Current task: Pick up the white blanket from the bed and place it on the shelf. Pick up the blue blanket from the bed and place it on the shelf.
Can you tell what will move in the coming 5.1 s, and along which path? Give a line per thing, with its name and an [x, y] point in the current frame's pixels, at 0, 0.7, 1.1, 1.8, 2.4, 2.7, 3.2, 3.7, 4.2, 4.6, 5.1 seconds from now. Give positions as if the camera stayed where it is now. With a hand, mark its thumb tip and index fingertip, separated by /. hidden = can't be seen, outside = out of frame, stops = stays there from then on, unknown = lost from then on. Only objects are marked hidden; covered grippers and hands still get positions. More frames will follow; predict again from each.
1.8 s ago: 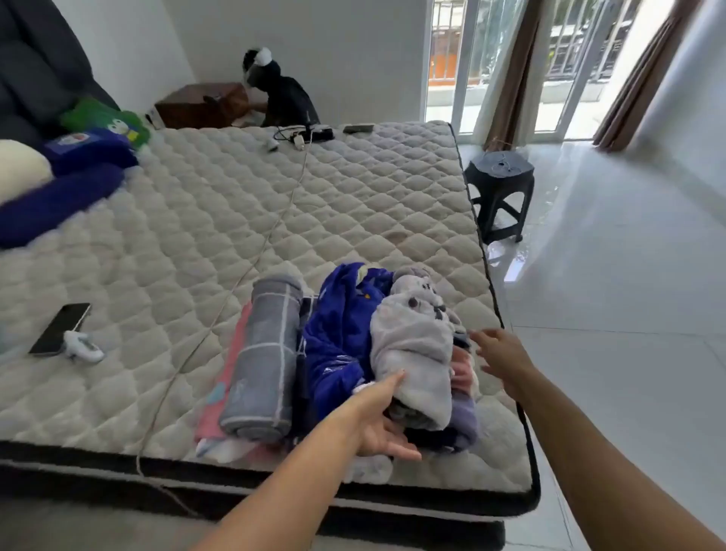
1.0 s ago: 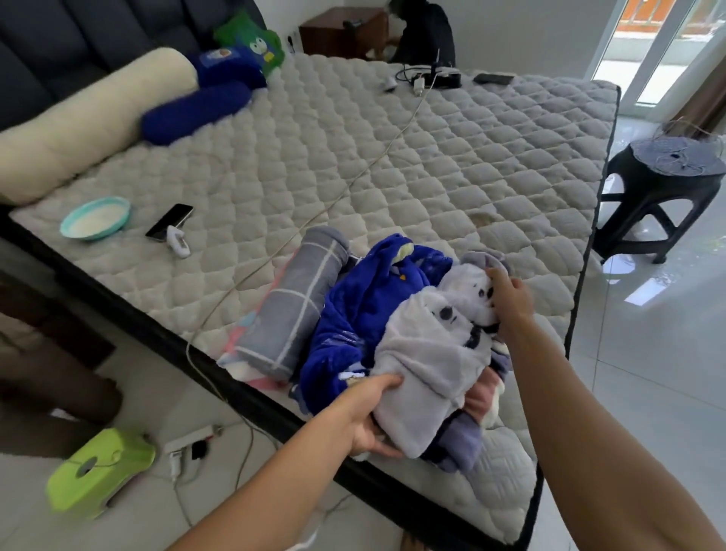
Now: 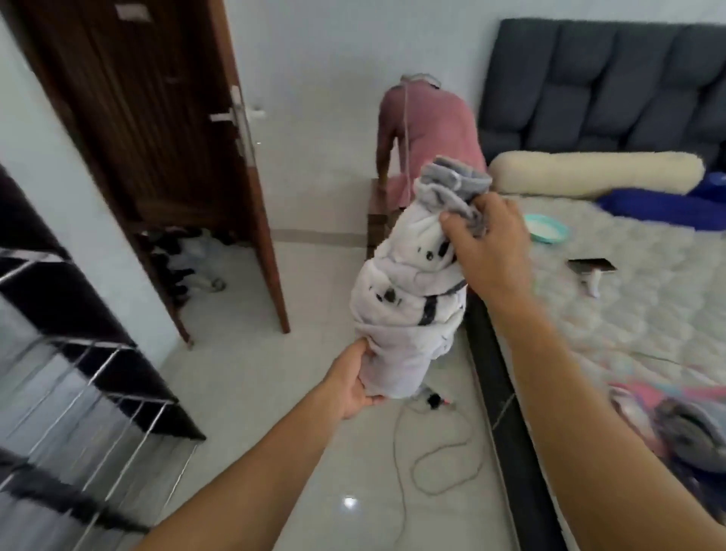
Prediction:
white-gray patterned rolled blanket: [413, 290] [66, 267] outside outside outside stops
left hand: [371, 334]/[389, 346] [81, 333]/[117, 322] outside/[12, 284] outside [30, 288]/[62, 290] [177, 282]/[179, 288] [486, 313]/[482, 319] outside outside outside outside
right hand: [446, 215]/[460, 215] [32, 212]/[38, 191] outside outside [32, 229]/[28, 228] [224, 274]/[221, 271] [576, 403]/[569, 396] outside outside outside outside

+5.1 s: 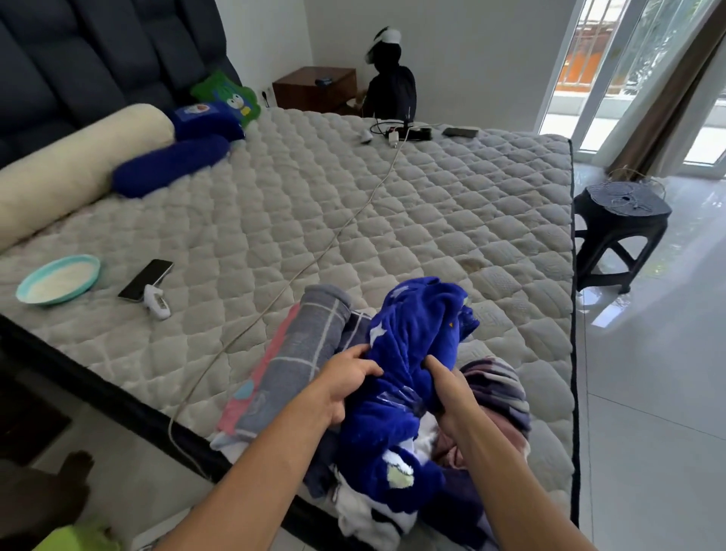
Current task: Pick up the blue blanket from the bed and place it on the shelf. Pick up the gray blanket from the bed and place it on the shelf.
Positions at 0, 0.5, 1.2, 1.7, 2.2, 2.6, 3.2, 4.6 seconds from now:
royal blue star blanket: [403, 386] [248, 389] hidden hidden hidden hidden hidden hidden
left hand: [379, 374]/[379, 347] [162, 366]/[195, 388] unknown
right hand: [417, 360]/[416, 358] [259, 363]/[265, 339] unknown

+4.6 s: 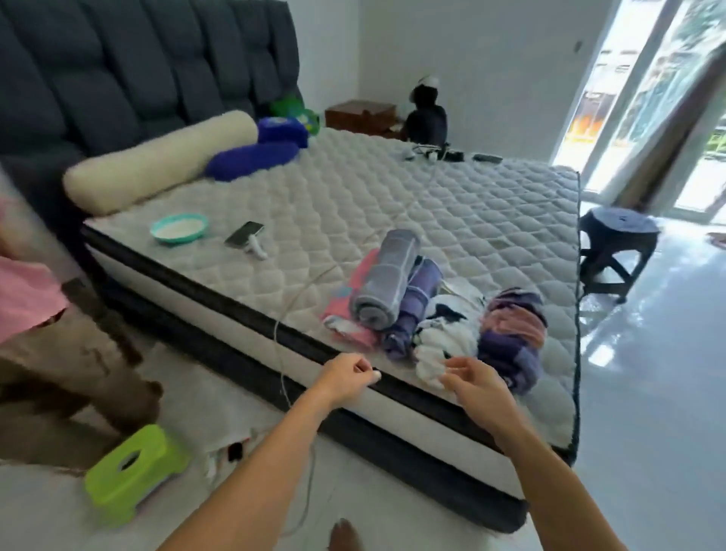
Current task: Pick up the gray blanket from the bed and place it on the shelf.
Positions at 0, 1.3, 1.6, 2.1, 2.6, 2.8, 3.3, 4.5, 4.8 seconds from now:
gray checked rolled blanket: [387, 278] [393, 254] [382, 252] [234, 347] hidden hidden hidden hidden hidden
left hand: [379, 374]/[370, 380] [366, 284]/[368, 293] [360, 294]/[363, 293] [210, 405]/[225, 409] unknown
right hand: [440, 377]/[441, 369] [398, 230]/[407, 238] [381, 211]/[387, 218] [186, 266]/[192, 261] unknown

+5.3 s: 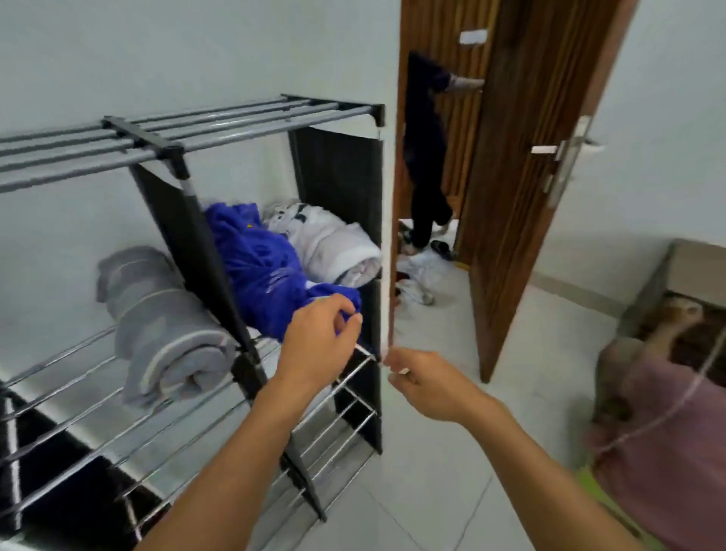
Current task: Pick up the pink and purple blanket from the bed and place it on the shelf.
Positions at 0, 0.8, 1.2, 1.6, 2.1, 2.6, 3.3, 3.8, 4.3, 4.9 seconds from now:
pink and purple rolled blanket: hidden hidden hidden hidden hidden hidden hidden [725, 506] [216, 412] [16, 392]

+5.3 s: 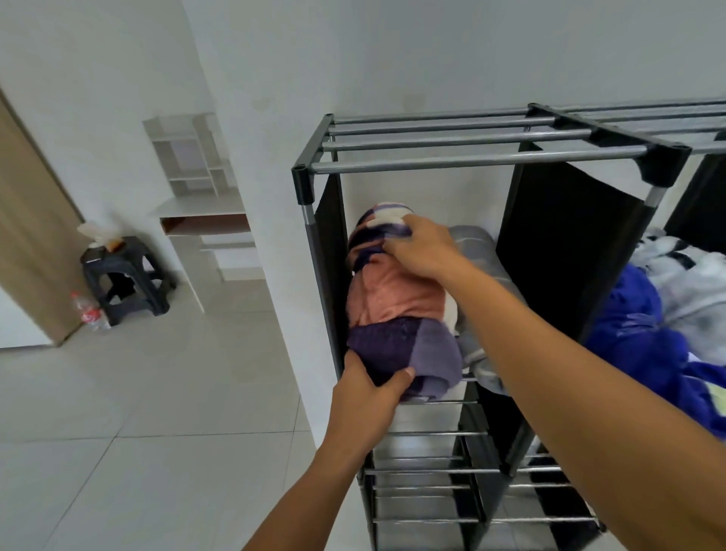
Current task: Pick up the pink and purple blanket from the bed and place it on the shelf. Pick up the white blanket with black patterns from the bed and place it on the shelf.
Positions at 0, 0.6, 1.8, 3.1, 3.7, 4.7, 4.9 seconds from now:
left hand: [410, 365]/[376, 341] [479, 487]/[475, 448] unknown
right hand: [388, 238]/[393, 232] [482, 321]/[474, 310] unknown

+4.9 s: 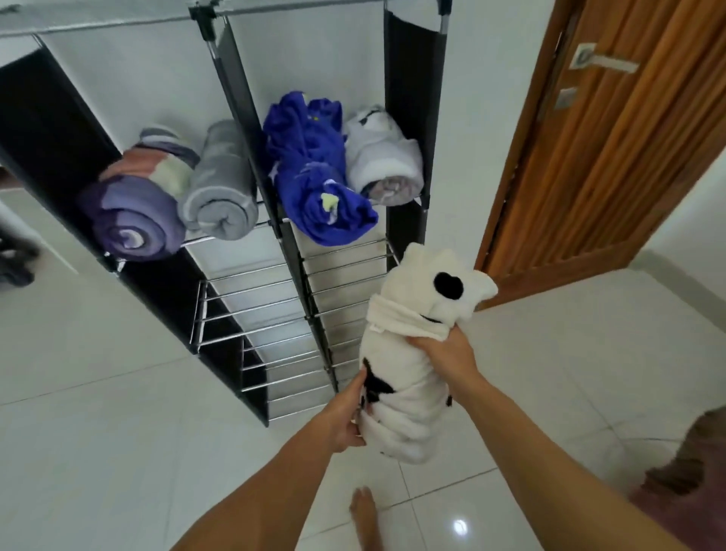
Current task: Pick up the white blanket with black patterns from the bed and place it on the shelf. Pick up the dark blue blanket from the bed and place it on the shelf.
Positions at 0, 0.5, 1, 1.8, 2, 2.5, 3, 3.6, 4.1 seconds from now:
white blanket with black patches: [414, 347] [376, 291] [388, 295] [378, 273] stops
left hand: [370, 360]/[379, 389] [362, 292]/[368, 310] [374, 281]/[368, 278] [450, 400]/[438, 395] [507, 512]/[494, 497] unknown
right hand: [404, 323]/[423, 304] [373, 257]/[390, 255] [379, 259]/[385, 251] [480, 419]/[488, 416] outside unknown

